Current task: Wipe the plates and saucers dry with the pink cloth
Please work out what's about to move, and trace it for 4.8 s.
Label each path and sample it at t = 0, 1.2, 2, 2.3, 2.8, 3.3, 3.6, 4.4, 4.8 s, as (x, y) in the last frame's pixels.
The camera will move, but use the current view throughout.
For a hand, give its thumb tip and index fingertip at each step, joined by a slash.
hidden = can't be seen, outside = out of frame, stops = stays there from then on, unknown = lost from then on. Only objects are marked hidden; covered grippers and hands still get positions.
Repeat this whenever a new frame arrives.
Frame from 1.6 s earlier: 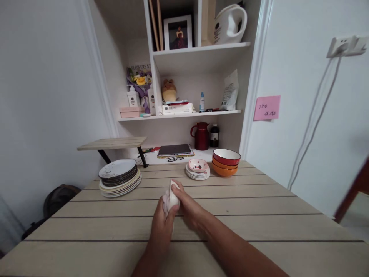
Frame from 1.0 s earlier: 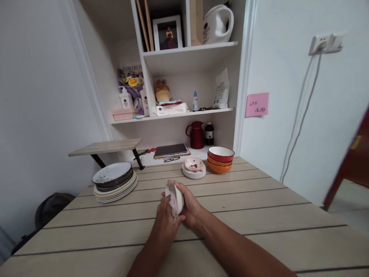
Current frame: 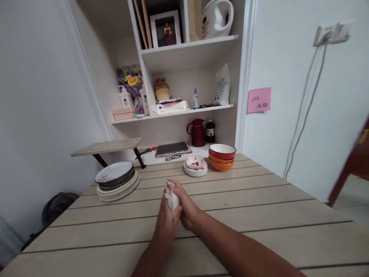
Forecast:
pale pink cloth: (170, 200) (182, 205) (170, 200) (169, 200) (171, 205) (173, 213) (164, 206) (160, 207) (165, 208)
left hand: (177, 206)/(169, 191) (188, 219)/(181, 198) (178, 207)/(166, 194) (177, 206)/(162, 192) (177, 208)/(171, 193) (177, 209)/(178, 195) (170, 203)/(169, 193) (170, 202)/(171, 196) (174, 205)/(172, 195)
right hand: (172, 186)/(169, 181) (175, 180)/(171, 191) (173, 183)/(167, 185) (174, 181)/(166, 184) (173, 183)/(165, 187) (175, 178)/(164, 188) (167, 194)/(168, 178) (170, 187)/(165, 186) (170, 190)/(164, 188)

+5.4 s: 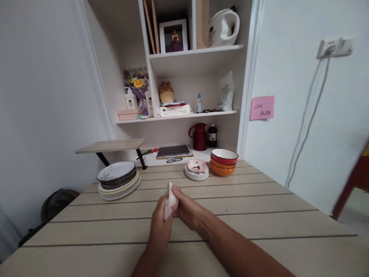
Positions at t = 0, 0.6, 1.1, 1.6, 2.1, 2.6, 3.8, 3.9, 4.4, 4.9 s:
small white patterned square saucer: (171, 198) (173, 199) (168, 197) (174, 199) (168, 197) (177, 199) (173, 198) (173, 197) (195, 176) (184, 182)
pale pink cloth: (167, 210) (174, 211) (165, 210) (178, 213) (164, 211) (178, 218) (171, 216) (173, 214) (189, 192) (184, 211)
left hand: (175, 206)/(176, 202) (177, 210)/(175, 196) (173, 206)/(173, 198) (180, 215)/(183, 199) (172, 208)/(170, 200) (184, 217)/(185, 204) (171, 215)/(181, 206) (171, 213)/(181, 203) (176, 195)/(183, 199) (167, 186)/(175, 180)
right hand: (174, 185)/(167, 191) (175, 185)/(168, 197) (171, 190)/(167, 185) (178, 183)/(169, 198) (166, 198)/(167, 181) (177, 183)/(172, 199) (175, 184)/(166, 197) (174, 186)/(168, 194) (199, 167)/(193, 168) (194, 171)/(175, 178)

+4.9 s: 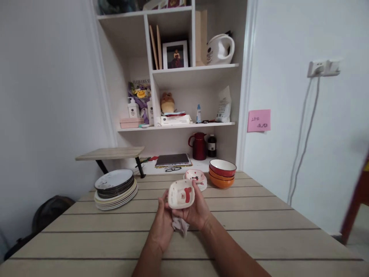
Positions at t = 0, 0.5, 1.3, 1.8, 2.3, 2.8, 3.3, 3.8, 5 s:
small white patterned square saucer: (181, 194) (168, 202) (175, 205) (175, 200) (172, 203) (149, 201) (161, 204) (165, 208) (171, 213)
pale pink cloth: (180, 225) (174, 230) (184, 229) (182, 222) (192, 207) (182, 208) (182, 200) (169, 207) (171, 204)
left hand: (164, 197)/(173, 191) (169, 203)/(171, 198) (174, 206)/(169, 201) (171, 203)/(167, 195) (177, 210)/(169, 195) (138, 200)/(147, 191) (150, 200)/(161, 195) (162, 200)/(172, 198) (166, 202)/(180, 201)
right hand: (192, 182)/(173, 188) (164, 211)/(169, 186) (180, 190)/(169, 195) (175, 193)/(172, 197) (171, 206)/(168, 210) (187, 181)/(181, 199) (184, 203)/(183, 200) (172, 213)/(163, 204) (173, 208)/(169, 202)

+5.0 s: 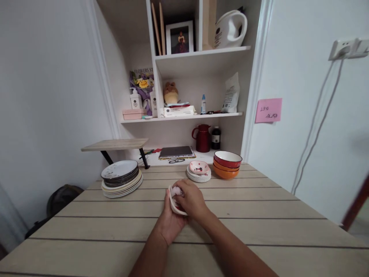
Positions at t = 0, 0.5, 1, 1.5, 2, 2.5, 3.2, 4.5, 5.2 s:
small white patterned square saucer: (176, 202) (167, 198) (180, 190) (174, 196) (169, 198) (183, 190) (183, 196) (165, 197) (180, 193)
pale pink cloth: (176, 193) (171, 198) (171, 198) (171, 199) (171, 200) hidden hidden (168, 202) (167, 200)
left hand: (171, 191)/(185, 190) (164, 190)/(177, 188) (185, 200)/(170, 181) (173, 193)/(171, 182) (163, 190)/(177, 188) (190, 203)/(170, 180) (191, 206)/(177, 184) (158, 189)/(172, 187) (187, 201)/(174, 180)
right hand: (178, 197)/(174, 191) (171, 212)/(166, 196) (181, 185)/(182, 181) (178, 182)/(174, 186) (165, 215)/(166, 197) (186, 178)/(183, 177) (182, 183)/(182, 180) (165, 215)/(162, 205) (177, 187)/(175, 183)

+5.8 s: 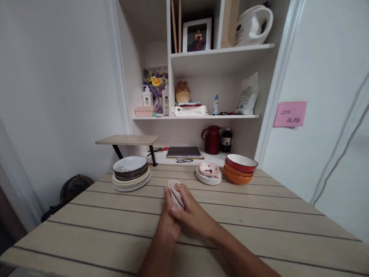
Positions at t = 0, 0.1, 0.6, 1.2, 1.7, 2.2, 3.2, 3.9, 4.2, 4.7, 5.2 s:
small white patterned square saucer: (175, 194) (175, 196) (180, 192) (194, 198) (174, 196) (186, 188) (174, 194) (184, 190) (192, 197) (175, 193) (173, 196)
pale pink cloth: (178, 197) (178, 199) (187, 192) (181, 197) (176, 201) (176, 199) (176, 196) (173, 195) (171, 195) (169, 194) (178, 201)
left hand: (167, 188)/(182, 186) (167, 189)/(184, 187) (173, 187)/(179, 183) (208, 213)/(189, 184) (165, 188)/(184, 189) (186, 193)/(183, 186) (168, 188)/(178, 186) (180, 189)/(176, 181) (197, 201)/(185, 182) (166, 189)/(181, 188) (167, 189)/(178, 190)
right hand: (172, 209)/(170, 194) (174, 216)/(171, 201) (178, 200)/(178, 194) (189, 186)/(188, 186) (172, 219)/(170, 206) (188, 185)/(186, 181) (171, 214)/(170, 190) (184, 190)/(182, 185) (188, 187)/(187, 184) (173, 221)/(161, 200) (176, 216)/(173, 203)

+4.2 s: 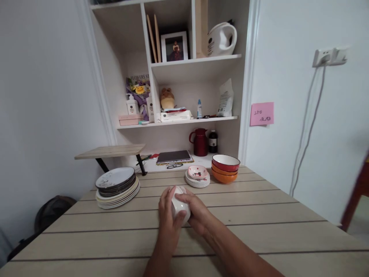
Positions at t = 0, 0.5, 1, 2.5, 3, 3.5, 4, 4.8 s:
small white patterned square saucer: (180, 205) (164, 203) (162, 206) (169, 212) stops
pale pink cloth: (159, 206) (157, 205) (166, 211) (170, 207) (169, 209) (171, 213) (172, 212) (169, 211)
left hand: (184, 209)/(173, 189) (154, 200)/(170, 197) (156, 199)/(167, 199) (166, 197)/(176, 194) stops
right hand: (175, 195)/(175, 192) (162, 234)/(149, 213) (166, 228)/(161, 214) (174, 211)/(166, 207) (171, 216)/(166, 211) (171, 219)/(169, 217) (175, 219)/(173, 216) (173, 218)/(165, 210)

